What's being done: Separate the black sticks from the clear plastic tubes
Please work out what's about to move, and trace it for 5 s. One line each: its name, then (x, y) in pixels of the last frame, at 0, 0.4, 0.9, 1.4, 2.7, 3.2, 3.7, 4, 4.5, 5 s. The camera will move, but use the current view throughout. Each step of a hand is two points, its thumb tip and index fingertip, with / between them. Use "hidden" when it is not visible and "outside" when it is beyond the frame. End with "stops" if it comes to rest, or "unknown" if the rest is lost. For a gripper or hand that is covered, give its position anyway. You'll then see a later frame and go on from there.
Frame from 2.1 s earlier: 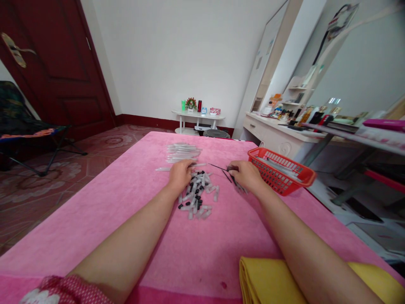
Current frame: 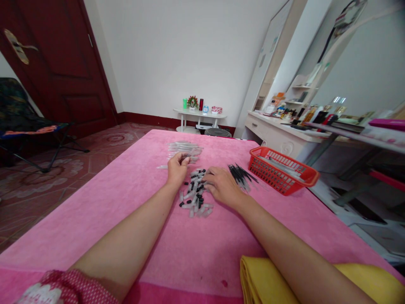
clear plastic pen tube: (184, 158) (187, 158) (199, 161) (205, 166) stops
left hand: (189, 159)/(190, 156) (191, 160)/(192, 157) (197, 165)/(200, 162) (201, 169)/(205, 167) (203, 169)/(207, 167) stops
right hand: (206, 187)/(202, 183) (205, 190)/(202, 186) (216, 172)/(213, 171) (221, 167)/(219, 166) (219, 168)/(219, 170) (219, 167)/(220, 172) stops

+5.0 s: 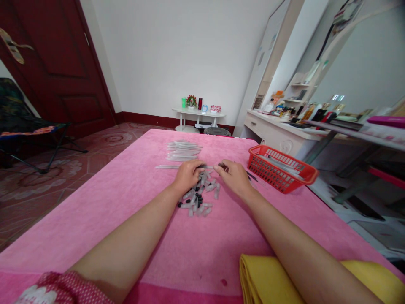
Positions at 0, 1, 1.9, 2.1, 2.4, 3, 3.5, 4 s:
clear plastic pen tube: (206, 167) (202, 163) (206, 168) (205, 167) (205, 166) (204, 165) (189, 153) (187, 156)
small black end plug: hidden (213, 161) (217, 166) (215, 165) (215, 163) (214, 163) (193, 146) (178, 148)
clear pen cap: hidden hidden hidden hidden hidden (208, 187) (210, 178) (213, 171)
left hand: (203, 169)/(207, 167) (199, 166)/(203, 164) (202, 172)/(207, 169) (202, 171)/(206, 168) (202, 170)/(205, 168) (202, 170)/(205, 168) (193, 159)/(193, 155) (197, 153)/(192, 155)
right hand: (216, 166)/(219, 173) (218, 176)/(218, 177) (214, 181)/(215, 181) (216, 181)/(215, 182) (216, 181)/(215, 180) (210, 195)/(207, 192) (211, 180)/(209, 181) (215, 174)/(212, 170)

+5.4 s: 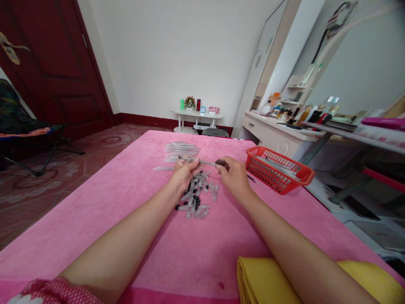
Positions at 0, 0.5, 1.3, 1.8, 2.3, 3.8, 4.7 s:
clear plastic pen tube: (202, 163) (204, 164) (270, 153) hidden hidden hidden hidden
clear plastic pen tube: (163, 169) (163, 169) (163, 169) (176, 166) (183, 160) (193, 163) (195, 164)
thin black refill stick: hidden hidden (233, 175) (228, 170) (220, 163) (207, 164) hidden
left hand: (201, 159)/(195, 159) (207, 162)/(196, 160) (177, 164)/(178, 162) (177, 169)/(180, 167) (180, 166)/(186, 163) (193, 166)/(202, 162) (193, 166)/(202, 163)
right hand: (218, 166)/(215, 165) (219, 170)/(219, 172) (275, 153)/(273, 149) (228, 177)/(232, 177) (228, 171)/(225, 172) (216, 162)/(217, 157) (212, 176)/(209, 175)

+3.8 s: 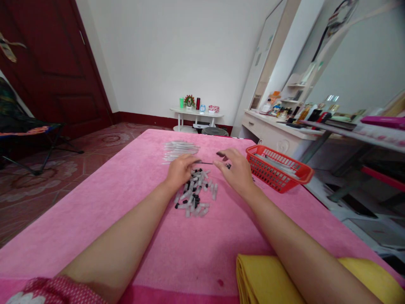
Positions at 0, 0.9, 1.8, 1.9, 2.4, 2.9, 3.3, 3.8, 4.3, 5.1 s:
clear plastic pen tube: (193, 161) (195, 162) (204, 168) stops
left hand: (192, 165)/(202, 161) (192, 165)/(202, 161) (198, 170)/(208, 166) (199, 170)/(209, 167) (200, 171)/(210, 168) stops
right hand: (216, 161)/(216, 156) (211, 175)/(208, 174) (213, 169)/(212, 169) (213, 169)/(212, 169) (213, 170)/(212, 172) (215, 166)/(216, 178) (213, 166)/(215, 178) (213, 168)/(215, 177) stops

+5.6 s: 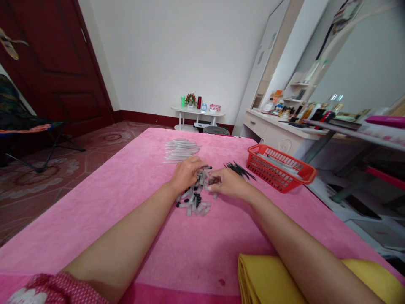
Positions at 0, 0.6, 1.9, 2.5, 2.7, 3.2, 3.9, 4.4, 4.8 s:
clear plastic pen tube: (203, 168) (202, 168) (201, 158) (205, 159) (205, 158) (204, 159) (265, 143) hidden hidden
clear pen cap: hidden (206, 180) (219, 162) (223, 161) (224, 163) (220, 168) hidden hidden hidden
left hand: (200, 170)/(208, 168) (200, 170)/(207, 167) (193, 152)/(189, 152) (197, 153)/(191, 154) (198, 152)/(191, 153) (200, 153)/(194, 151) (185, 160)/(188, 157) (183, 166)/(187, 164) (183, 166)/(187, 166)
right hand: (209, 188)/(212, 189) (215, 185)/(206, 189) (217, 163)/(218, 160) (222, 162)/(221, 163) (221, 162)/(222, 164) (216, 167)/(218, 171) (265, 147)/(265, 143) (248, 155)/(245, 154) (232, 178)/(234, 177)

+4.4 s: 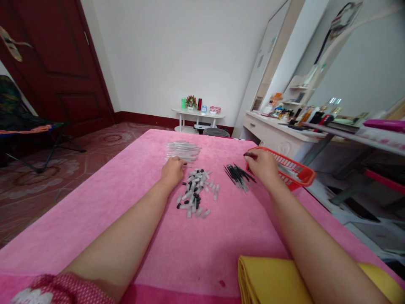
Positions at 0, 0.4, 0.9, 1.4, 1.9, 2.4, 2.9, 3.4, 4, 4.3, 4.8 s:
clear plastic pen tube: (187, 164) (187, 164) (193, 163) (196, 166) (190, 155) (180, 155) (185, 157) (189, 159) (202, 166) (204, 167) (205, 168)
thin black refill stick: (230, 175) (229, 173) (215, 168) (213, 169) (198, 151) hidden hidden hidden hidden hidden hidden
left hand: (184, 167)/(187, 166) (184, 168)/(187, 167) (191, 166)/(199, 162) (196, 169)/(203, 167) (190, 159)/(193, 155) (186, 155)/(186, 151) (189, 159)/(192, 153) (191, 161)/(195, 156) (201, 169)/(208, 166) (203, 170)/(209, 168) (204, 171)/(210, 169)
right hand: (247, 157)/(245, 156) (232, 180)/(234, 179) (225, 173)/(221, 172) (223, 170)/(219, 170) (224, 157)/(224, 151) (202, 196)/(197, 195) (200, 200)/(196, 198) (210, 183)/(201, 182) (216, 170)/(214, 168) stops

